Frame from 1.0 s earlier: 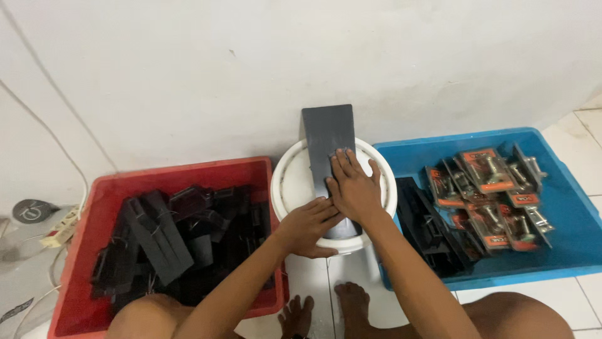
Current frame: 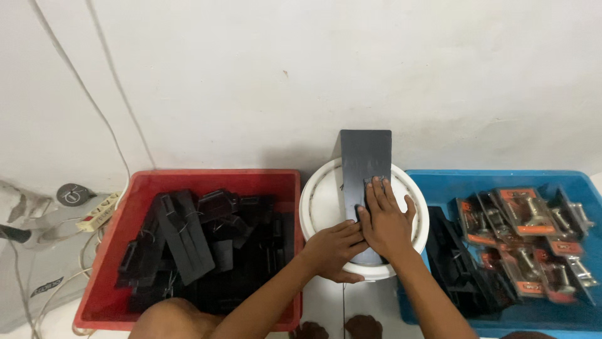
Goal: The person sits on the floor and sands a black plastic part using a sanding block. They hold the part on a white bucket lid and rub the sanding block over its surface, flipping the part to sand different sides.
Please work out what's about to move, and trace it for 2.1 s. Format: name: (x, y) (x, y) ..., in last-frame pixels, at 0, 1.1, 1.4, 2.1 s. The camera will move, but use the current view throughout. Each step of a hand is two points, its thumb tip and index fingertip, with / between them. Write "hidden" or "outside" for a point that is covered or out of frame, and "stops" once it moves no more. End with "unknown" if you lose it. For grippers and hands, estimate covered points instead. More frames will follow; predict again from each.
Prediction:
small dark sanding pad: (375, 186) (366, 199) (360, 191) (364, 190)
right hand: (362, 208)/(368, 184) (357, 221)/(359, 200) (351, 215)/(353, 194) (360, 204)/(359, 190)

